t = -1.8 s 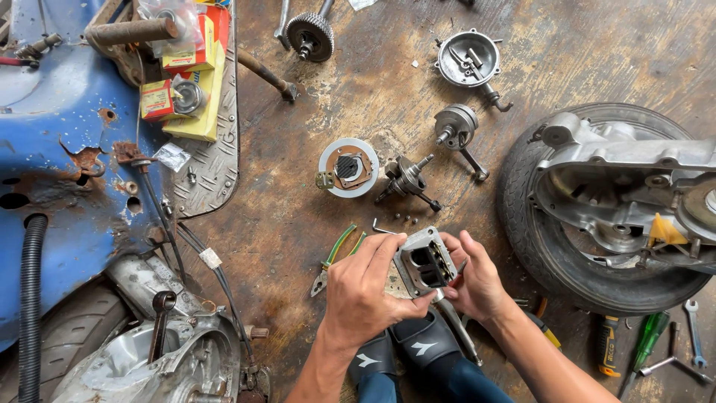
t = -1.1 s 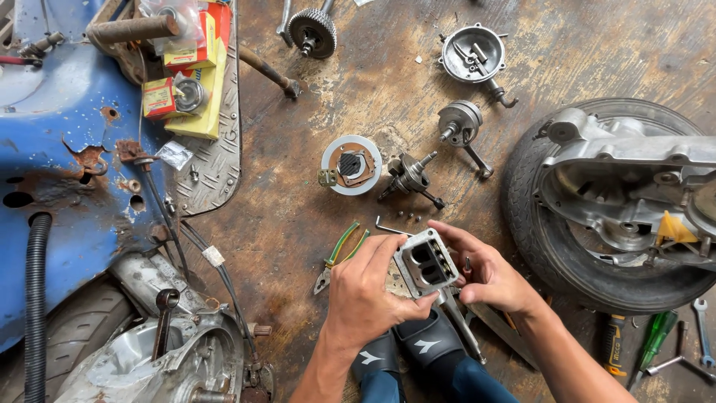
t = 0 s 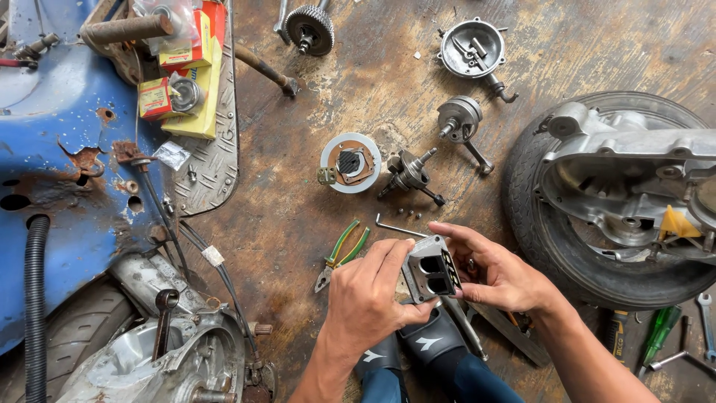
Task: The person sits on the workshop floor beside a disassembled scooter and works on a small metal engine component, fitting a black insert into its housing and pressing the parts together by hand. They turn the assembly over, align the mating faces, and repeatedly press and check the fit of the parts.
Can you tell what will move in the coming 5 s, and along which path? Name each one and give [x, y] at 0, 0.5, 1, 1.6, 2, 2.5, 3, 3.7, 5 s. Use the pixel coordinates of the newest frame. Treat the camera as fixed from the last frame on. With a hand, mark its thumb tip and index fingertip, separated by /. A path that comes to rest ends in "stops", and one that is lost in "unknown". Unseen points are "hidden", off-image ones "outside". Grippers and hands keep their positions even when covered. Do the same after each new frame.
metal reed valve block with black petals: [432, 270] [434, 270] [439, 273] [437, 272] [434, 273] [433, 276] [442, 300] outside outside
left hand: [431, 294]/[408, 240] [429, 294]/[409, 239] [432, 294]/[411, 240] [437, 297]/[401, 242] [431, 297]/[399, 244] [427, 301]/[398, 244] [420, 327]/[406, 267] outside outside
right hand: [458, 299]/[433, 227] [459, 301]/[432, 226] [461, 299]/[434, 226] [460, 301]/[429, 230] [456, 300]/[425, 229] [457, 298]/[428, 230] [476, 309]/[434, 242] outside/[509, 382] outside

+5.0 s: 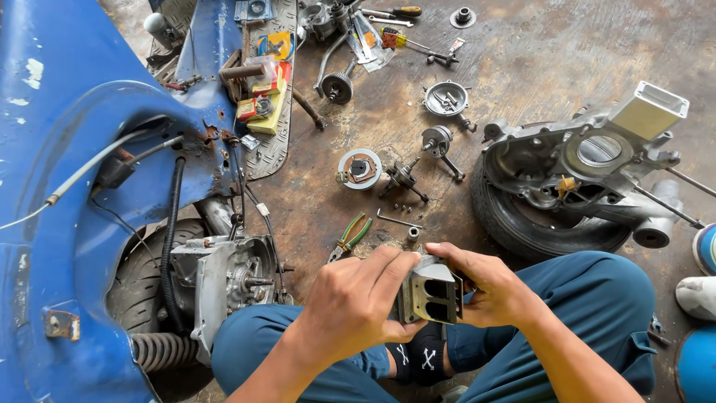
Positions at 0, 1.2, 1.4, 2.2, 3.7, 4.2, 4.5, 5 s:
metal reed valve block with black petals: [433, 293] [429, 289] [427, 290] [424, 289] [427, 283] [432, 276] [426, 265] [422, 249]
metal intake manifold with pipe: hidden hidden hidden hidden hidden hidden [417, 307] [418, 292]
left hand: [422, 308]/[413, 251] [407, 300]/[413, 253] [406, 299]/[412, 252] [416, 306]/[415, 252] [421, 313]/[409, 248] [437, 319]/[414, 240] [431, 310]/[410, 238] [423, 287]/[407, 235]
right hand: [442, 307]/[432, 246] [436, 295]/[428, 243] [439, 292]/[427, 243] [435, 304]/[428, 245] [434, 310]/[420, 242] [437, 316]/[417, 244] [434, 309]/[414, 248] [435, 286]/[424, 264]

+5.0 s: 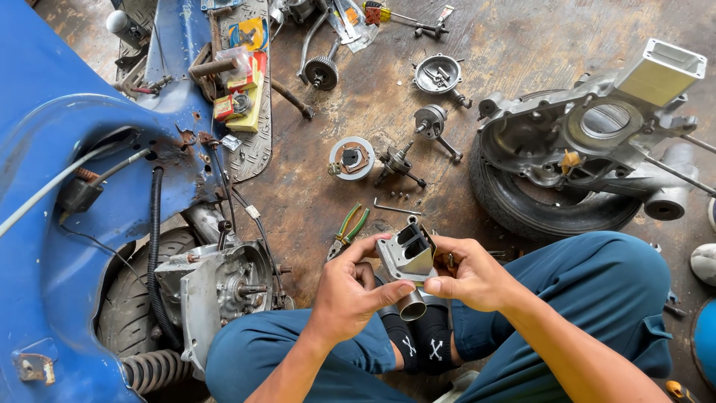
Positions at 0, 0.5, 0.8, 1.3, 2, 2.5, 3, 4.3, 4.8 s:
metal reed valve block with black petals: [408, 252] [404, 248] [411, 237] stops
metal intake manifold with pipe: [408, 296] [407, 289] [400, 280] [394, 283] stops
left hand: [409, 290]/[394, 239] [401, 276]/[388, 237] [396, 276]/[393, 239] [390, 271]/[397, 244] [386, 263]/[398, 249] stops
right hand: [424, 288]/[414, 267] [423, 273]/[410, 261] [434, 248]/[443, 273] [440, 230]/[451, 274] [437, 228]/[446, 272] stops

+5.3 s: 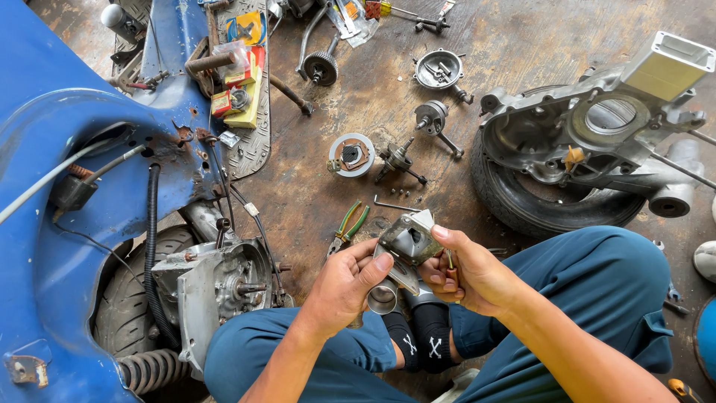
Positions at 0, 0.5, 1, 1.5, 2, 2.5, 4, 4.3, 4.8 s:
metal reed valve block with black petals: [411, 237] [412, 237] [413, 238] [415, 238] [416, 241] [411, 245] [419, 288] stops
left hand: [386, 261]/[397, 247] [385, 262]/[398, 246] [386, 266]/[394, 243] [385, 271]/[393, 243] [388, 282]/[395, 247] [398, 293]/[389, 233] [402, 333]/[398, 248] [398, 324]/[395, 243] [400, 320]/[390, 247]
right hand: [440, 227]/[441, 273] [441, 227]/[442, 273] [446, 228]/[435, 268] [447, 230]/[420, 266] [451, 235]/[415, 263] [427, 276]/[414, 254] [428, 309]/[417, 243] [434, 310]/[418, 242] [437, 309]/[417, 241]

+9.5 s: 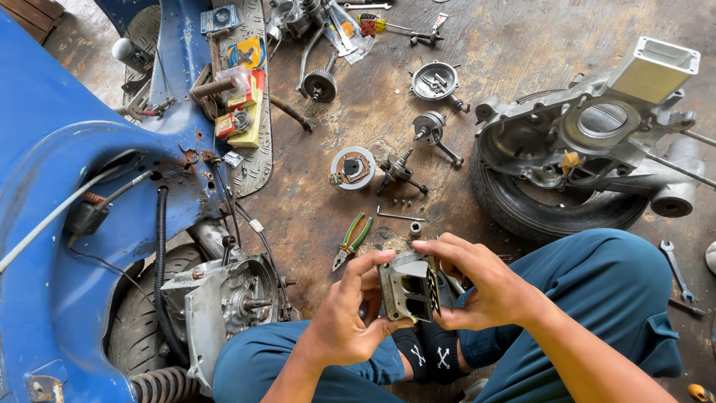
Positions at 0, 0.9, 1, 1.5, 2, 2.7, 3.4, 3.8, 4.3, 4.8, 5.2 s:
left hand: [403, 325]/[389, 252] [405, 325]/[389, 253] [405, 326]/[388, 253] [405, 325]/[388, 252] [405, 325]/[388, 251] [403, 326]/[388, 250] [396, 326]/[387, 248] [393, 325]/[386, 248] [391, 326]/[386, 250] [407, 335]/[388, 251] [407, 339]/[387, 255]
right hand: [438, 312]/[414, 245] [438, 315]/[416, 246] [438, 314]/[415, 245] [436, 313]/[415, 245] [436, 315]/[414, 246] [434, 315]/[414, 245] [433, 315]/[413, 248] [431, 315]/[414, 249] [432, 315]/[414, 249] [423, 314]/[411, 251] [424, 314]/[409, 252]

